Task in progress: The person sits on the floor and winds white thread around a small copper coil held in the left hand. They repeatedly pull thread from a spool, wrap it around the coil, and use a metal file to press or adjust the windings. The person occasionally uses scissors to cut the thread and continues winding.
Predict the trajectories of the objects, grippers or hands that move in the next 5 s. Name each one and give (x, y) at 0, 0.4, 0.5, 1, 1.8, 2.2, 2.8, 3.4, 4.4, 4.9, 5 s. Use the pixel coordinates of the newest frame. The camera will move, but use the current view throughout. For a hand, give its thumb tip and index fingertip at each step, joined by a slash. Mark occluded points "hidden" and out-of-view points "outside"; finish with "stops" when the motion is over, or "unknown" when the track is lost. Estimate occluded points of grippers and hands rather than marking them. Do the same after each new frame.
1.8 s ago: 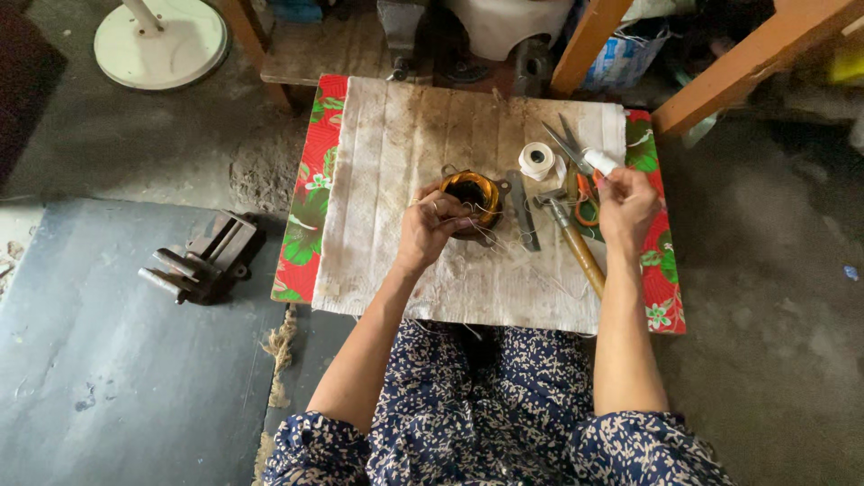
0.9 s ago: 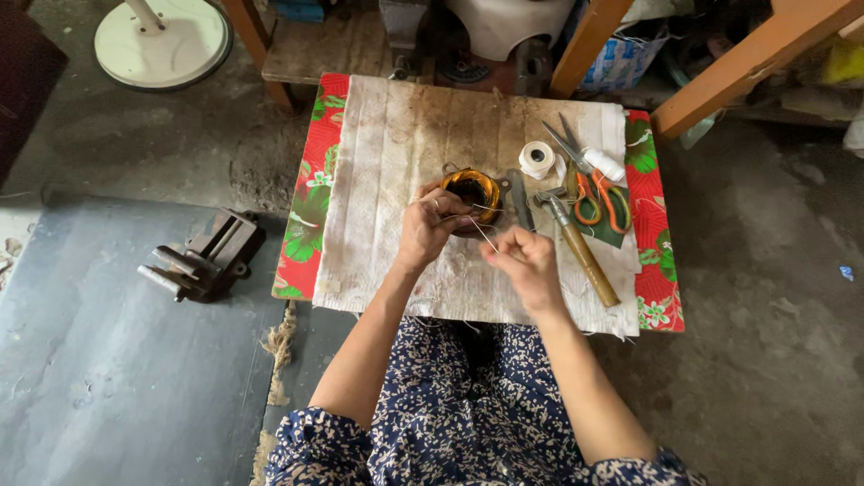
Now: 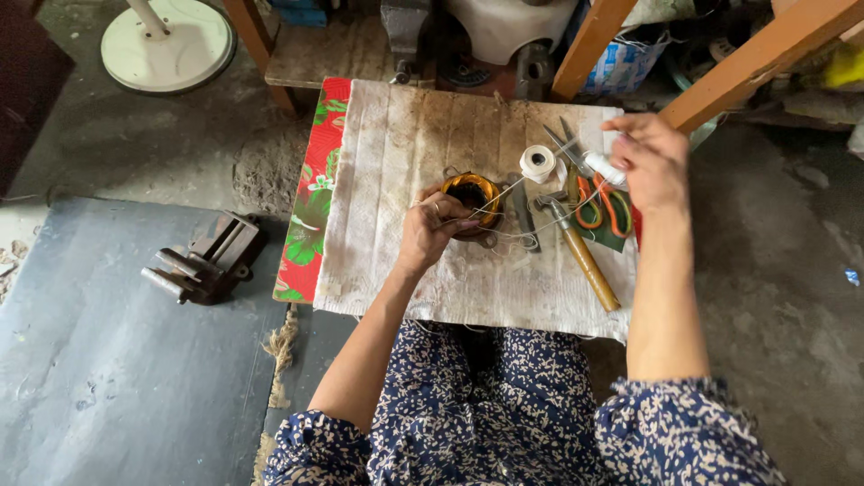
white thread strand: (520, 189) (507, 195) (509, 192) (490, 214) (559, 179) (544, 232) (550, 206) (610, 210) (491, 215) (593, 204) (571, 212)
right hand: (615, 145)/(610, 133) (553, 164)/(562, 149) (569, 159)/(583, 149) (508, 217)/(510, 209) (786, 173)/(724, 144) (698, 149)/(659, 143) (645, 114)/(646, 131) (759, 179)/(748, 176) (505, 215)/(514, 212) (741, 202)/(747, 211) (698, 200)/(708, 201)

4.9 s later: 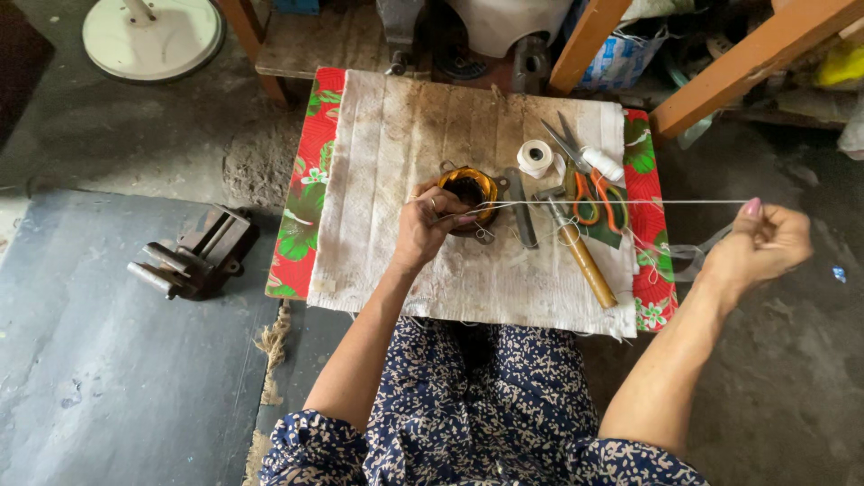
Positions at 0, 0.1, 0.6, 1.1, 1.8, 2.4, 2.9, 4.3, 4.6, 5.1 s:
white thread strand: (594, 203) (571, 210) (499, 211) (495, 211) (626, 234) (489, 223) (511, 226) (493, 216) (489, 225) (492, 225)
right hand: (742, 201)/(748, 211) (698, 199)/(708, 200) (520, 231)/(531, 215) (518, 219)/(522, 214) (863, 259)/(832, 250) (518, 231)/(526, 203) (550, 247)/(543, 252) (500, 235)/(507, 228) (486, 245)/(485, 232) (496, 242)/(501, 237)

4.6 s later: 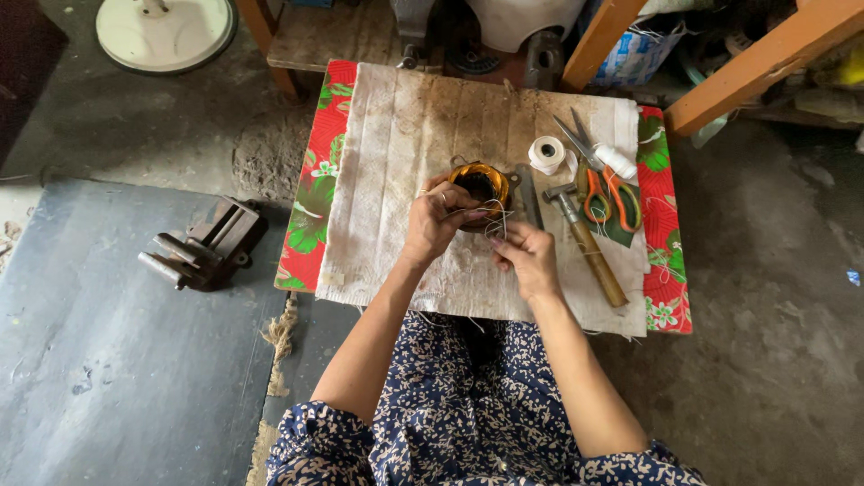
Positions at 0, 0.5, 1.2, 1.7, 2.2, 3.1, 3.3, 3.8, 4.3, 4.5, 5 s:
white thread strand: (498, 220) (501, 221) (494, 223) (513, 217) (549, 258) (491, 215) (488, 214) (485, 208) stops
right hand: (494, 241)/(494, 228) (504, 237)/(510, 233) (507, 239)/(509, 242) (543, 233)/(539, 236) (703, 342)/(675, 329) (495, 222)/(502, 223) (497, 217)/(499, 217) (486, 199)/(493, 203) stops

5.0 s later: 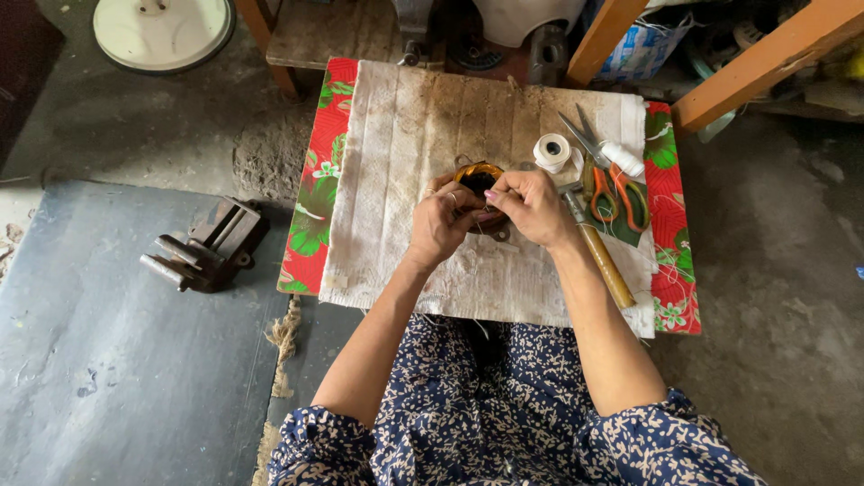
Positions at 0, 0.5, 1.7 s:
right hand: (490, 197)/(496, 204) (495, 217)/(504, 233) (496, 215)/(507, 230)

